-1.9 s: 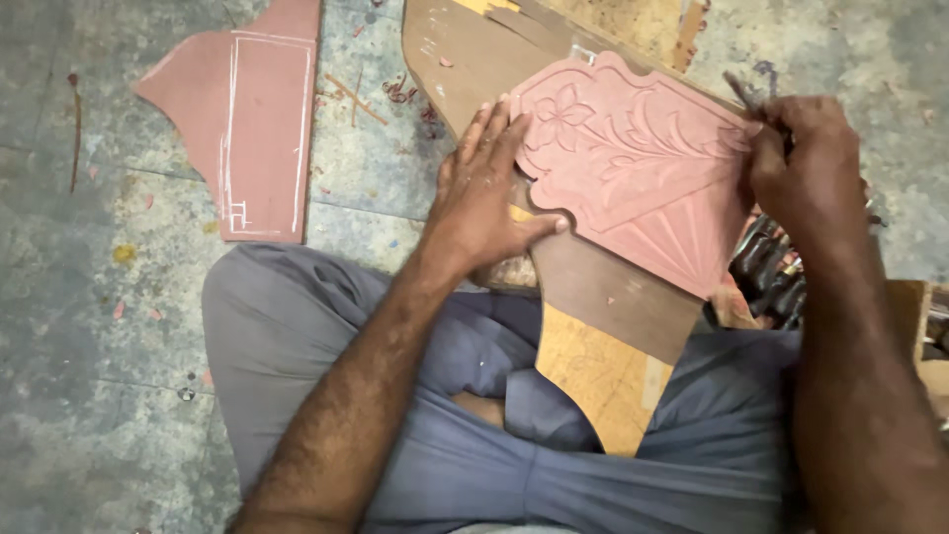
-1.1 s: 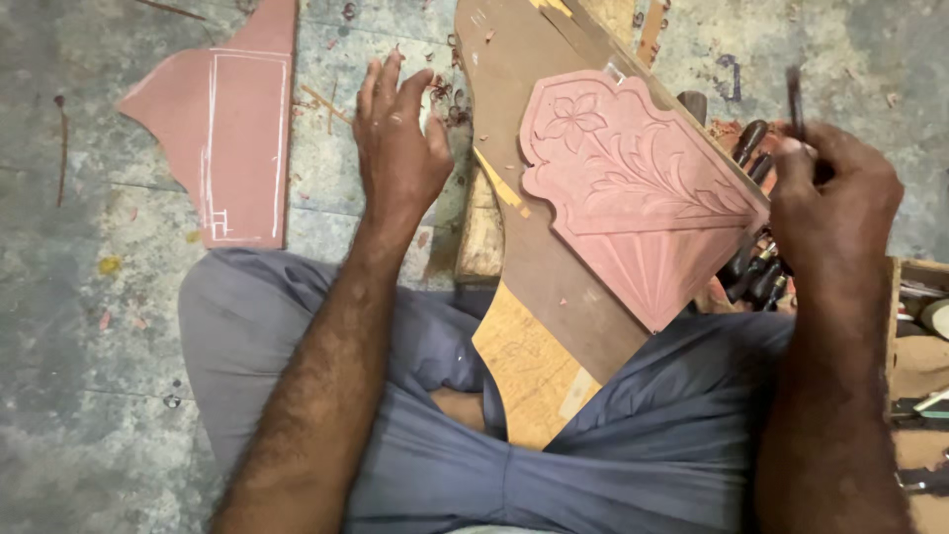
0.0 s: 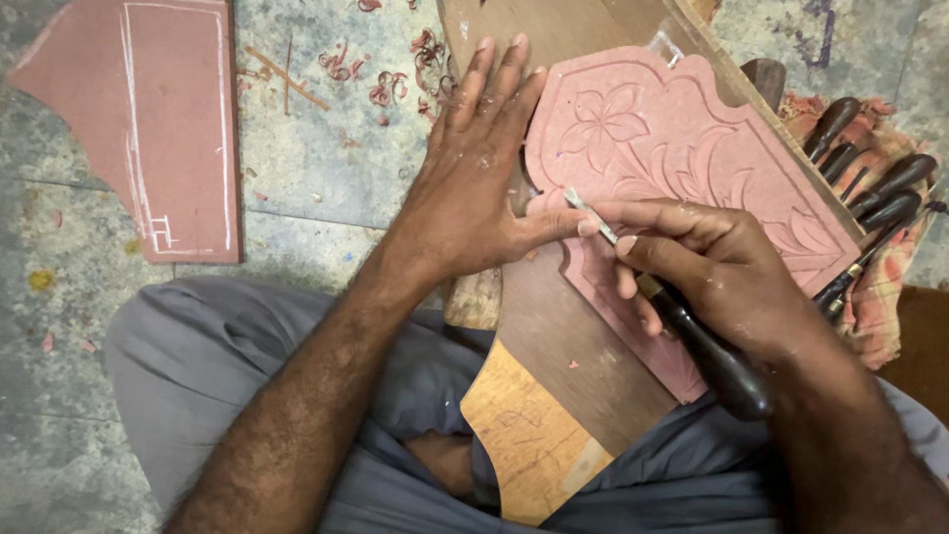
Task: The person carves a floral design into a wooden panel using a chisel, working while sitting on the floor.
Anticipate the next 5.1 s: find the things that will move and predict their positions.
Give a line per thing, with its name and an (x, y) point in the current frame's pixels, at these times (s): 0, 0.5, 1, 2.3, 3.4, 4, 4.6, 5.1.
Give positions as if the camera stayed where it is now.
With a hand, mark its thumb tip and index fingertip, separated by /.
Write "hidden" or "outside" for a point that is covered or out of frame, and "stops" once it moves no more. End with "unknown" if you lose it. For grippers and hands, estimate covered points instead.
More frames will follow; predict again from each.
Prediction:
black-handled chisel: (664, 300) (661, 305) (638, 297) (659, 286) (668, 276) (665, 277) (618, 290) (582, 297)
left hand: (591, 235)/(535, 70) (590, 232)/(531, 75) (582, 232)/(533, 76) (577, 223)/(534, 79) (588, 227)/(531, 78) (582, 222)/(531, 80) (564, 227)/(532, 85) (550, 223)/(531, 82)
right hand: (629, 247)/(595, 218) (619, 243)/(589, 222) (614, 245)/(582, 214) (633, 236)/(600, 207) (631, 228)/(591, 210) (623, 224)/(588, 205) (600, 238)/(569, 208) (570, 237)/(549, 204)

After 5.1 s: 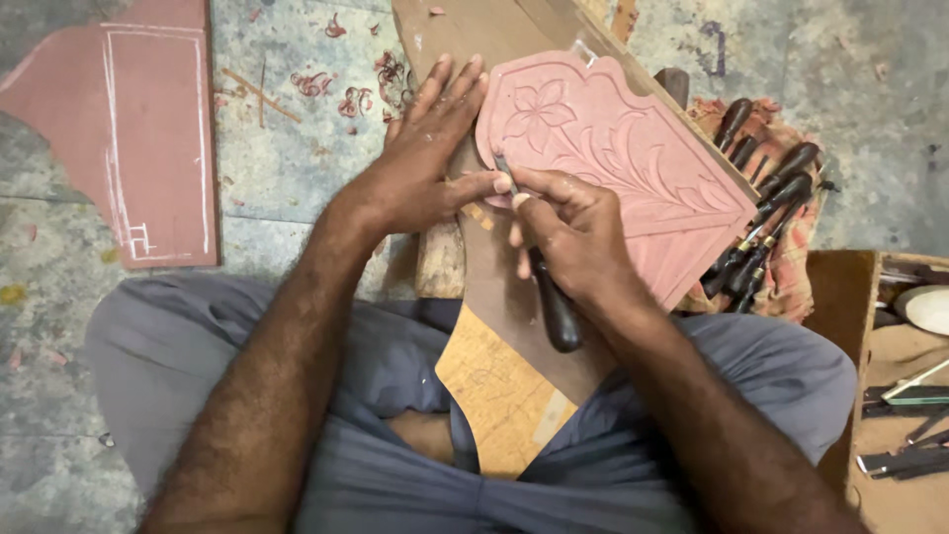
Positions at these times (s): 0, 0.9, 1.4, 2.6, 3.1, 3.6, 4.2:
black-handled chisel: (535, 255) (573, 241) (566, 245) (563, 250) (581, 229) (580, 247) (552, 252)
left hand: (505, 194)/(481, 77) (523, 194)/(479, 81) (519, 190)/(482, 80) (519, 198)/(489, 86) (501, 154)/(490, 87) (530, 197)/(485, 83) (516, 191)/(489, 87)
right hand: (521, 202)/(502, 177) (549, 198)/(522, 183) (540, 197)/(515, 180) (540, 200)/(519, 182) (563, 187)/(544, 164) (552, 203)/(526, 184) (533, 198)/(512, 183)

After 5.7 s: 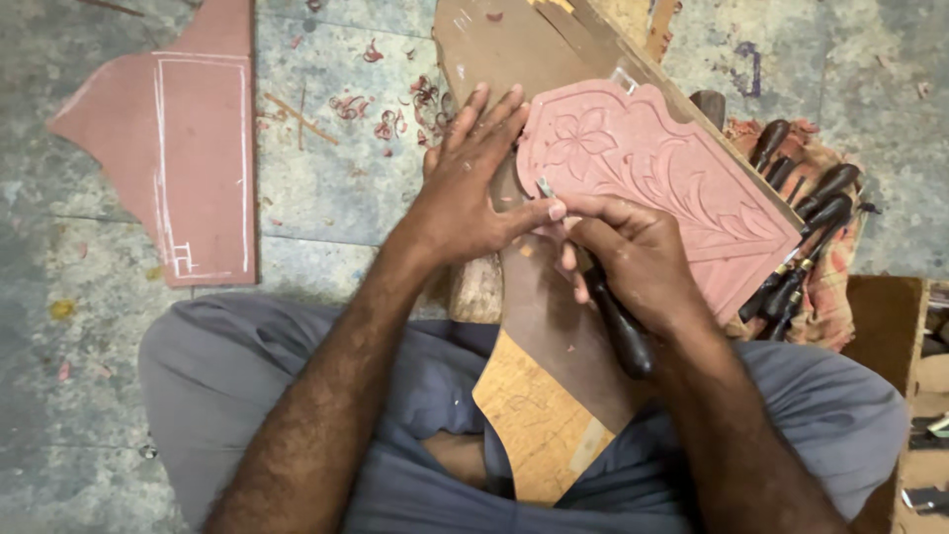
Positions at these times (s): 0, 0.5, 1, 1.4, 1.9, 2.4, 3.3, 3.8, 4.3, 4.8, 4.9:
black-handled chisel: (592, 274) (587, 281) (552, 274) (582, 256) (567, 267) (563, 267) (540, 267) (648, 312) (643, 341) (580, 272) (575, 261)
pink floral carved panel: (655, 208) (655, 212) (657, 213) (652, 207) (657, 206) (657, 210) (659, 222) (659, 205) (637, 173) (625, 191) (620, 184)
brown and yellow plywood backing board: (544, 276) (545, 278) (545, 273) (543, 268) (547, 266) (545, 268) (547, 274) (551, 261) (563, 244) (549, 269) (545, 264)
left hand: (553, 219)/(520, 110) (552, 223)/(520, 111) (542, 209)/(529, 110) (531, 165)/(523, 111) (550, 211)/(526, 109) (544, 203)/(524, 108) (540, 204)/(533, 109) (483, 106)/(456, 79) (440, 137)/(442, 145) (526, 198)/(428, 79) (542, 212)/(439, 86)
right hand: (572, 225)/(551, 209) (569, 227)/(548, 210) (548, 217)/(533, 198) (579, 208)/(565, 174) (564, 217)/(545, 193) (557, 214)/(538, 190) (545, 215)/(532, 190) (656, 272)/(643, 265) (645, 318)/(631, 310) (586, 299)/(593, 266) (583, 292)/(589, 261)

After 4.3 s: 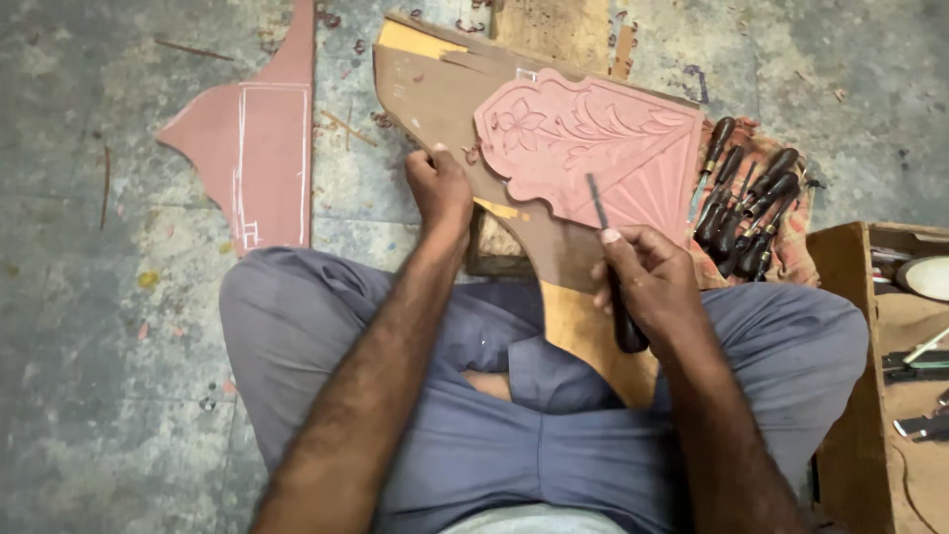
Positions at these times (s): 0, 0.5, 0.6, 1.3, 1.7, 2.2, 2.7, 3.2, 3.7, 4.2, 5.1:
black-handled chisel: (612, 264) (552, 209) (547, 204) (536, 203) (522, 195) (516, 202) (538, 197) (526, 205) (516, 195) (514, 200) (499, 185)
pink floral carved panel: (596, 159) (580, 156) (575, 151) (578, 143) (579, 149) (583, 150) stops
brown and yellow plywood backing board: (549, 225) (533, 227) (530, 223) (530, 216) (526, 217) (529, 218) stops
left hand: (442, 148)/(444, 158) (508, 172)/(429, 97) (521, 181)/(437, 102) (515, 186)/(449, 109) (509, 175)/(452, 111) (508, 184)/(453, 112) (467, 131)/(448, 115) (512, 186)/(461, 106) (508, 177)/(462, 107) (508, 180)/(462, 105) (499, 159)/(464, 104)
right hand: (609, 241)/(600, 243) (560, 230)/(561, 203) (557, 227)/(557, 201) (545, 227)/(547, 201) (529, 223)/(534, 201) (521, 232)/(526, 207) (539, 221)/(548, 202) (536, 229)/(540, 209) (523, 222)/(527, 204) (519, 230)/(525, 209) (501, 215)/(508, 192)

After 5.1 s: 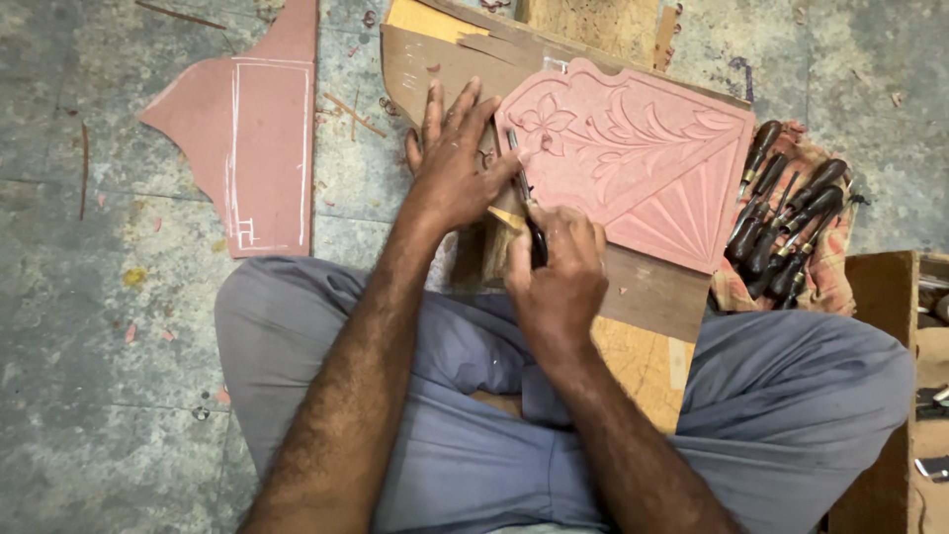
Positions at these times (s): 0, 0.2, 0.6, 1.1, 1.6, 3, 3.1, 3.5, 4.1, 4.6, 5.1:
black-handled chisel: (528, 202) (566, 206) (566, 230) (561, 230) (555, 228) (534, 191) (535, 191) (569, 225) (557, 225) stops
left hand: (529, 167)/(494, 101) (527, 170)/(495, 108) (529, 151)/(502, 113) (545, 190)/(497, 107) (542, 188)/(497, 109) (533, 153)/(503, 112) (535, 151)/(504, 110) (519, 102)/(496, 98) (546, 195)/(504, 98) stops
right hand: (529, 235)/(538, 210) (562, 234)/(572, 211) (571, 258)/(580, 237) (564, 254)/(570, 235) (556, 253)/(562, 233) (530, 225)/(539, 205) (529, 223)/(540, 203) (570, 253)/(579, 234) (561, 254)/(566, 235) stops

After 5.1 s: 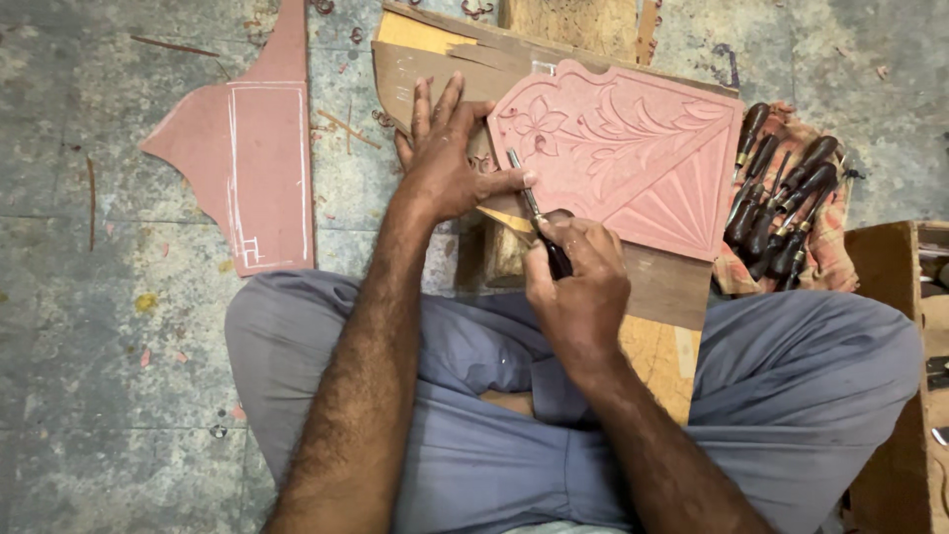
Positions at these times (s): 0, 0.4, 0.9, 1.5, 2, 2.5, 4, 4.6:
black-handled chisel: (538, 217) (529, 188) (560, 231) (542, 222) (537, 218) (532, 205) (546, 222) (546, 226)
left hand: (530, 190)/(488, 111) (526, 163)/(492, 112) (491, 100)/(479, 104) (532, 194)/(490, 110) (529, 191)/(491, 115) (527, 173)/(495, 116) (516, 127)/(492, 110) (535, 189)/(489, 112)
right hand: (541, 247)/(548, 228) (533, 219)/(538, 199) (561, 259)/(570, 238) (546, 252)/(552, 232) (536, 250)/(543, 228) (531, 236)/(538, 216) (551, 254)/(556, 230) (549, 250)/(552, 229)

